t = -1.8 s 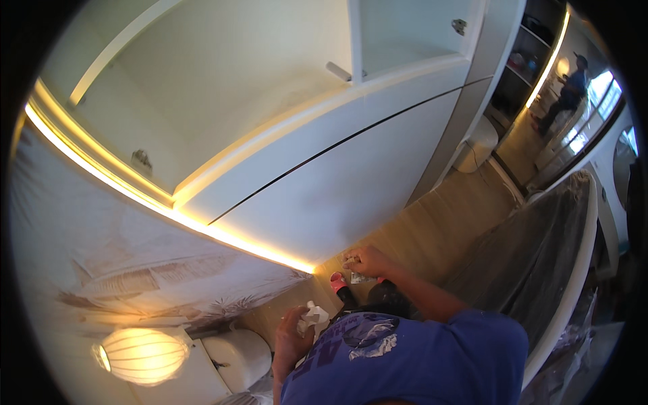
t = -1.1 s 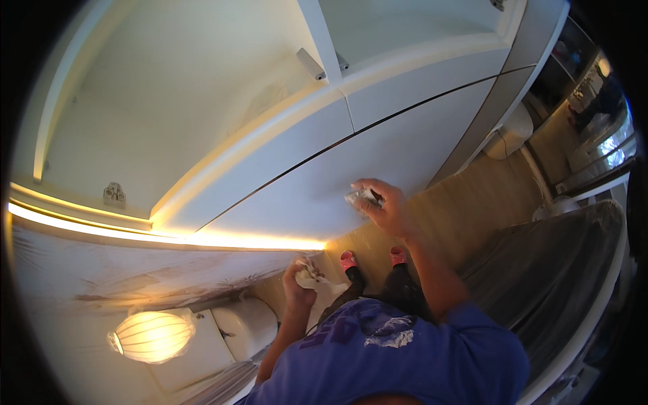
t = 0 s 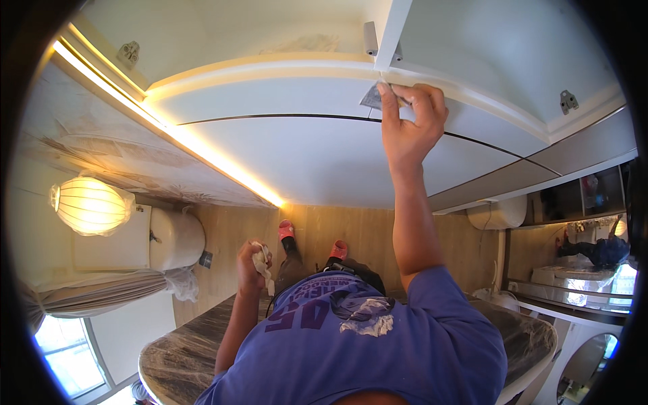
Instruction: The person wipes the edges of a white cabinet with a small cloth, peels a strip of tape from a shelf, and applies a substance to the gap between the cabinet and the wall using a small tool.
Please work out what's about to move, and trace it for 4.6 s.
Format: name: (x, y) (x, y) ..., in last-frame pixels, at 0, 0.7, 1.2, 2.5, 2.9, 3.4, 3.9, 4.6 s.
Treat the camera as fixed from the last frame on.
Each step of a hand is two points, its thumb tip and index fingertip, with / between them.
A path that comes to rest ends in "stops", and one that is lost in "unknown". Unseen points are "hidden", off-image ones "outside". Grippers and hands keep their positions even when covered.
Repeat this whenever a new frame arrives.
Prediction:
small folded gray sandpaper: (376, 96) (377, 102) (381, 96) (271, 125) (193, 137) (167, 141) (289, 76) (170, 90)
crumpled wad of masking tape: (261, 261) (265, 262) (269, 262) (240, 232) (213, 232) (202, 243) stops
left hand: (257, 247)/(260, 245) (262, 250)/(266, 248) (265, 251)/(270, 248) (241, 220)/(245, 222) (212, 220)/(217, 223) (199, 232)/(204, 233) stops
right hand: (379, 88)/(393, 91) (379, 93)/(390, 96) (382, 89)/(396, 90) (270, 123)/(281, 120) (190, 135)/(198, 132) (170, 139)/(170, 138) (279, 80)/(283, 73) (169, 96)/(165, 81)

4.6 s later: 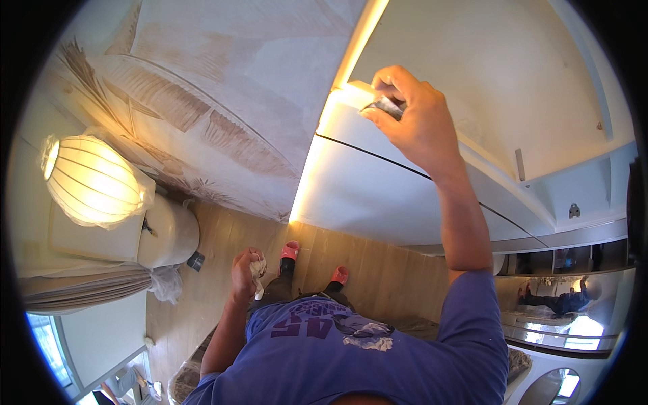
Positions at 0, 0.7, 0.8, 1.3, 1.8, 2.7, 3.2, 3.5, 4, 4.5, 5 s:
small folded gray sandpaper: (383, 106) (380, 104) (398, 113) (354, 96) (481, 165) (523, 197) (485, 168) (416, 125) (370, 103) (471, 155) (511, 189)
crumpled wad of masking tape: (257, 267) (245, 269) (242, 271) (239, 267) (245, 264) (250, 262) (244, 263) (236, 267) (229, 269) (235, 268) (258, 263)
left hand: (254, 257)/(258, 258) (241, 257)/(245, 259) (238, 259)/(242, 261) (235, 256)/(238, 258) (242, 252)/(245, 253) (251, 247)/(256, 251) (243, 250)/(247, 254) (234, 255)/(237, 257) (226, 257)/(231, 260) (231, 257)/(234, 260) (257, 251)/(262, 253)
right hand: (373, 110)/(382, 91) (366, 106)/(386, 91) (386, 114)/(406, 100) (349, 100)/(366, 90) (468, 165)/(486, 159) (513, 194)/(526, 194) (473, 167)/(488, 164) (401, 128)/(420, 117) (360, 104)/(376, 95) (455, 154)/(473, 149) (500, 185)/(512, 184)

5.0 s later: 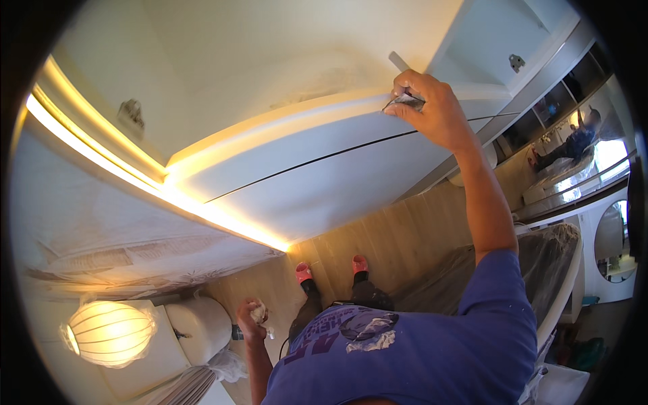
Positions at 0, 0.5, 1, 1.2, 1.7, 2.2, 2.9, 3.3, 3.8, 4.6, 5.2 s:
small folded gray sandpaper: (405, 100) (433, 153) (417, 271) (435, 275) (401, 265) (319, 286) (301, 275) (289, 285) (275, 297) (462, 206) (478, 196)
crumpled wad of masking tape: (258, 314) (299, 285) (355, 289) (359, 294) (322, 308) (276, 284) (280, 283) (270, 300) (200, 297) (275, 164) (340, 89)
left hand: (250, 304)/(255, 304) (292, 278)/(298, 278) (348, 283)/(351, 282) (356, 290)/(360, 288) (318, 302)/(324, 302) (267, 281)/(273, 280) (265, 280)/(264, 266) (261, 316)/(225, 286) (207, 288)/(201, 270) (324, 160)/(305, 153) (381, 85)/(366, 84)
right hand: (389, 107)/(402, 94) (422, 157)/(423, 149) (414, 264)/(413, 263) (433, 268)/(432, 268) (398, 259)/(396, 259) (313, 286)/(314, 270) (294, 282)/(287, 272) (271, 280)/(263, 276) (270, 293)/(272, 294) (448, 206)/(444, 201) (470, 181)/(463, 181)

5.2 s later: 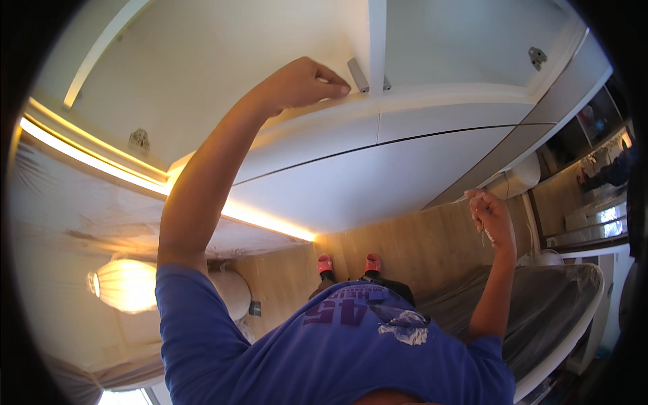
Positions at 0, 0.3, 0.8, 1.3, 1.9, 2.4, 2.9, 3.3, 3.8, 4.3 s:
small folded gray sandpaper: (479, 218) (455, 231) (406, 266) (407, 268) (412, 274) (416, 270) (413, 269) (409, 277) (407, 283) (408, 282)
crumpled wad of masking tape: (292, 107) (324, 82) (329, 79) (334, 77) hidden hidden hidden hidden (330, 93) (325, 94)
long strip of masking tape: (283, 116) (283, 116) (283, 116) (283, 116) (283, 116) (283, 116) (283, 116) (283, 116) (311, 105) (300, 107)
left hand: (347, 94)/(341, 92) (355, 102)/(344, 96) (373, 104)/(359, 99) (361, 95)/(356, 93) (363, 91)/(353, 92) (362, 92)/(355, 93) (363, 87)/(362, 91) (361, 89)/(357, 91) (360, 94)/(357, 92) (356, 92)/(349, 92)
right hand: (471, 200)/(466, 198) (452, 193)/(435, 206) (395, 241)/(391, 249) (400, 247)/(394, 253) (405, 246)/(399, 251) (409, 244)/(402, 250) (407, 242)/(401, 248) (406, 251)/(399, 259) (401, 261)/(396, 268) (402, 268)/(398, 266)

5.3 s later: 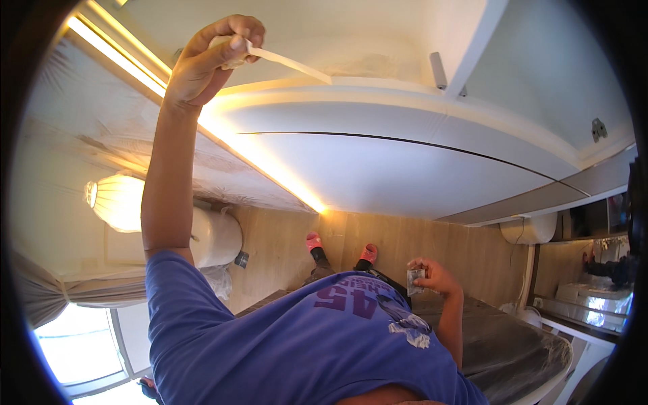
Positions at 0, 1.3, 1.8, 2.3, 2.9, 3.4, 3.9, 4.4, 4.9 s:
small folded gray sandpaper: (415, 280) (363, 250) (293, 104) (273, 83) (223, 86) (402, 87) (431, 128) (335, 262) hidden
crumpled wad of masking tape: (229, 51) (47, 273) (246, 248) (257, 267) (265, 275) (268, 275) (285, 264) (290, 239) (364, 243)
long strip of masking tape: (304, 69) (119, 273) (227, 280) (256, 288) (265, 289) (267, 285) (284, 282) (290, 274) hidden
left hand: (235, 39)/(241, 42) (37, 302)/(39, 298) (252, 246)/(254, 247) (258, 257)/(261, 260) (265, 264)/(267, 267) (270, 263)/(272, 267) (293, 262)/(288, 261) (287, 227)/(292, 218) (367, 240)/(373, 224)
right hand: (415, 284)/(410, 267) (365, 255)/(356, 240) (297, 102)/(278, 94) (270, 90)/(262, 75) (220, 91)/(219, 76) (400, 90)/(394, 72) (421, 121)/(425, 116) (325, 264)/(323, 256) (359, 250)/(356, 250)

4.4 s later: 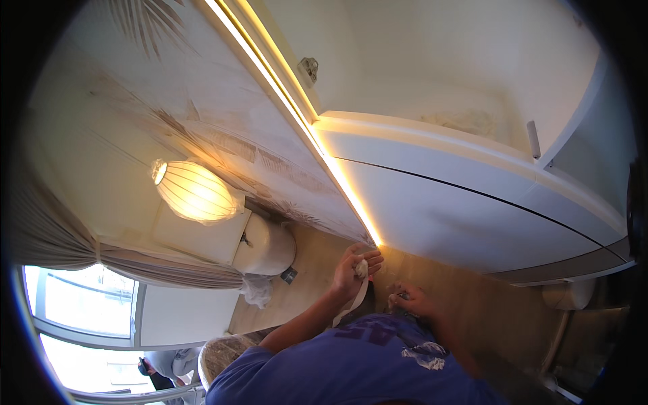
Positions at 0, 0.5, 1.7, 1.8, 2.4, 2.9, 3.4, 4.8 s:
small folded gray sandpaper: (399, 299) hidden (390, 237) (383, 238) (350, 199) (340, 113) (333, 118) (321, 81)
crumpled wad of masking tape: (360, 268) (431, 286) hidden hidden (317, 234) (297, 245) (287, 245) (284, 245)
long strip of masking tape: (352, 302) hidden hidden hidden (328, 239) (306, 250) (299, 251) (292, 248)
left hand: (361, 257)/(367, 249) (435, 283)/(443, 268) (376, 234)/(383, 236) (371, 233)/(376, 236) (326, 227)/(331, 224) (306, 243)/(312, 235) (291, 242)/(296, 234) (287, 243)/(292, 234)
right hand: (390, 299)/(388, 291) (424, 291)/(421, 291) (383, 226)/(387, 219) (376, 228)/(382, 217) (343, 199)/(346, 193) (336, 116)/(343, 111) (326, 127)/(333, 131) (316, 94)/(326, 108)

